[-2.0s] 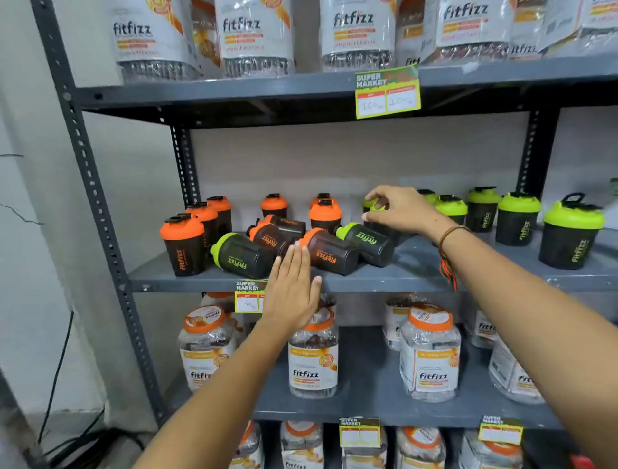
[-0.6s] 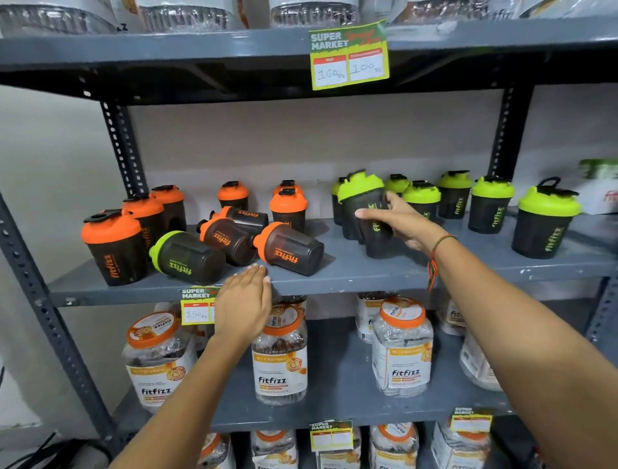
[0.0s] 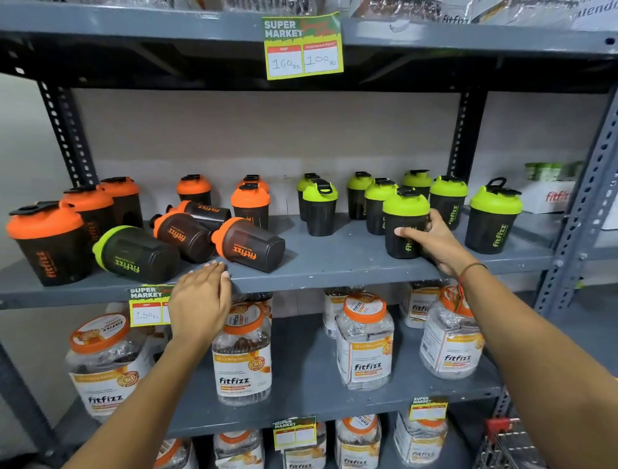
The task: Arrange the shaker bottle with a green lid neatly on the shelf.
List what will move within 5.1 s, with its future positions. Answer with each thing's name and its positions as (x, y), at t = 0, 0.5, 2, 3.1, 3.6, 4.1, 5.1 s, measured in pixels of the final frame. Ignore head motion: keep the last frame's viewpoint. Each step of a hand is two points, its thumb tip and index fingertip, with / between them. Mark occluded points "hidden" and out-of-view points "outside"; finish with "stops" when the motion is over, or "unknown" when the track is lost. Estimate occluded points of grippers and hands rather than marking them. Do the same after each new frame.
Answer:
orange-lid shaker bottle: (249, 245) (249, 245) (250, 223) (257, 227) stops
green-lid shaker bottle: (136, 254) (136, 254) (136, 254) (136, 254) (136, 254) (128, 253) (214, 161)
left hand: (223, 277)/(217, 273) (223, 278)/(218, 273) (223, 276)/(218, 267) (211, 292)/(210, 276) (95, 298)/(91, 284) (103, 287)/(106, 274) (114, 279)/(121, 280)
right hand: (396, 231)/(409, 215) (403, 211)/(430, 196) (234, 231)/(253, 210) (287, 191)/(299, 182) (169, 193)/(175, 176) (95, 257)/(136, 232) (203, 173)/(220, 150)

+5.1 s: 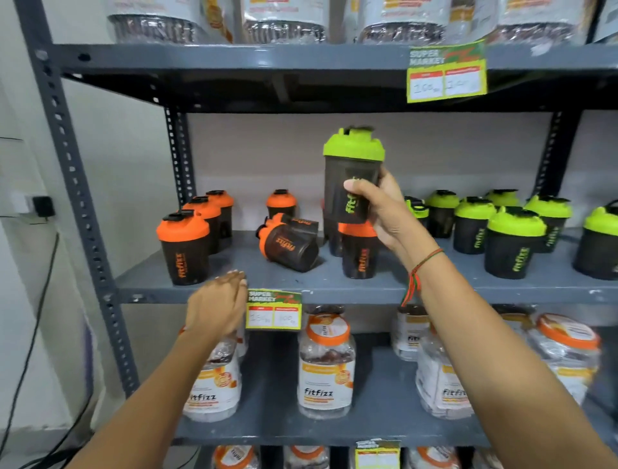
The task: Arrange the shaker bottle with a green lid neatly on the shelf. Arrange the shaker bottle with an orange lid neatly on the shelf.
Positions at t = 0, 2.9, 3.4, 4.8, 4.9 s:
green-lid shaker bottle: (351, 176) (431, 243) stops
orange-lid shaker bottle: (298, 226) (269, 211) (263, 207) stops
orange-lid shaker bottle: (289, 245) (289, 245) (289, 245) (275, 253) (276, 251)
right hand: (344, 187)/(352, 166) (281, 222)/(288, 217) (267, 226)/(300, 215) (263, 269)/(284, 237) (264, 262)/(278, 245)

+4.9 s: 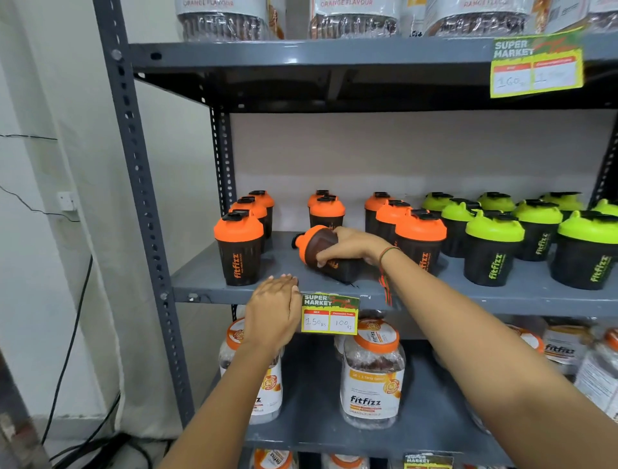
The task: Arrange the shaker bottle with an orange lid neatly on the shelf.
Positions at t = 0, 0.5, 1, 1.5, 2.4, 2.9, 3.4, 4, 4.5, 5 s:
orange-lid shaker bottle: (328, 253) (329, 236) (323, 247) stops
left hand: (294, 288)/(293, 284) (294, 289)/(293, 282) (295, 290)/(293, 285) (297, 281)/(295, 267) (297, 278)/(294, 263) (297, 277)/(295, 263) (297, 278)/(295, 264) (298, 277)/(295, 264) (258, 266)/(205, 253) (259, 270)/(226, 262)
right hand: (316, 264)/(326, 248) (322, 249)/(327, 230) (315, 264)/(326, 231) (344, 219)/(333, 223) (314, 211)/(325, 195) (312, 215)/(316, 197) (314, 213)/(319, 196) (342, 176)/(347, 174) (311, 263)/(339, 231) (310, 271)/(337, 253)

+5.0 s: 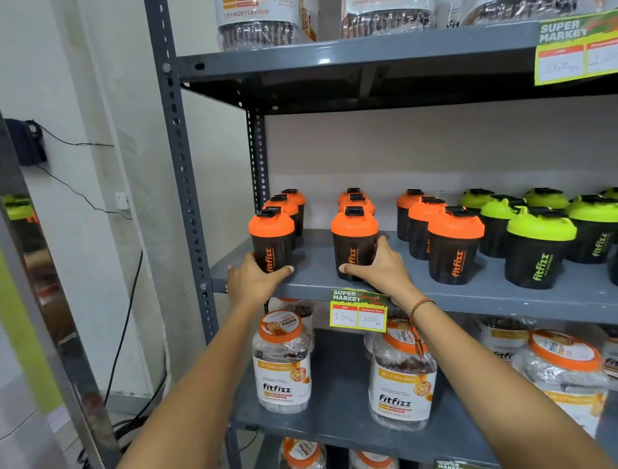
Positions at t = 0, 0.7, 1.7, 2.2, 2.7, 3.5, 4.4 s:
green-lid shaker bottle: (538, 249) (538, 249) (538, 249) (538, 247) (545, 247) (554, 252) (554, 253)
left hand: (290, 265)/(259, 256) (289, 265)/(258, 255) (382, 250)/(373, 231) (484, 272)/(419, 241) (479, 272)/(436, 261) (492, 272)/(425, 247) (524, 289)/(500, 271)
right hand: (339, 267)/(366, 250) (343, 269)/(370, 246) (424, 234)/(434, 224) (518, 262)/(582, 239) (524, 270)/(561, 259) (538, 273)/(572, 238) outside

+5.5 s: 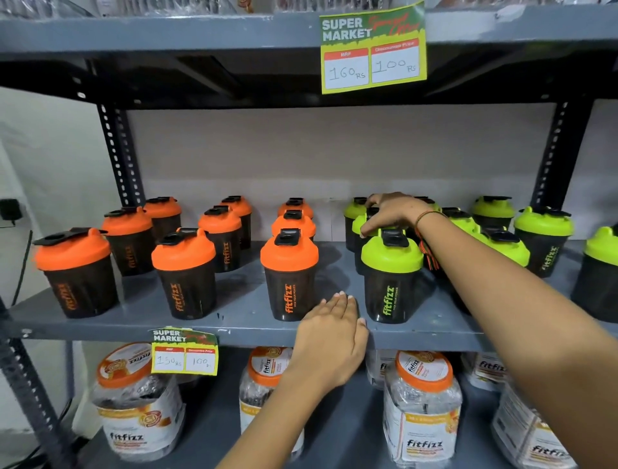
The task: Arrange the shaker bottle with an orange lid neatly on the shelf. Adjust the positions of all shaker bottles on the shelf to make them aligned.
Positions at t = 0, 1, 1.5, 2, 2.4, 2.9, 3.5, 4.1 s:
green-lid shaker bottle: (494, 263) (494, 263) (494, 263) (484, 267) (494, 272) (494, 274) (501, 274) (501, 274)
left hand: (360, 318)/(351, 292) (358, 316)/(350, 293) (496, 363)/(481, 325) (520, 309)/(452, 279) (533, 314)/(469, 294) (537, 315)/(473, 296) (562, 318)/(464, 280) (318, 309)/(244, 274)
right hand: (362, 232)/(366, 208) (466, 175)/(472, 167) (597, 256)/outside (582, 294)/outside (586, 297)/outside (589, 301)/outside outside (378, 311)/(436, 273)

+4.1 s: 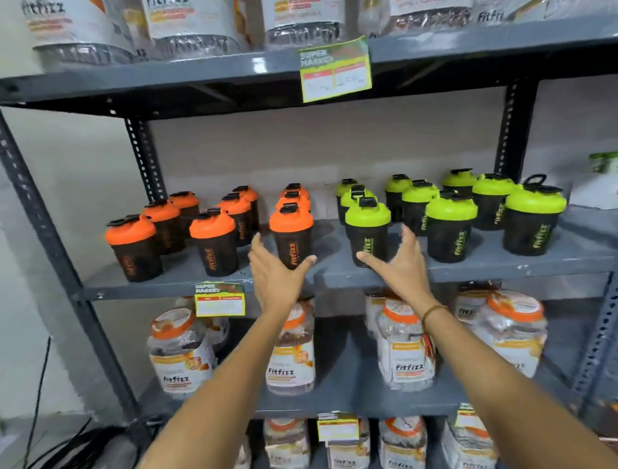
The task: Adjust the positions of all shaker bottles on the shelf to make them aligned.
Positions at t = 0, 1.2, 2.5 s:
left hand: (314, 257)/(259, 237) (319, 266)/(282, 247) (275, 264)/(270, 250)
right hand: (357, 254)/(402, 228) (348, 258)/(384, 247) (344, 203)/(353, 184)

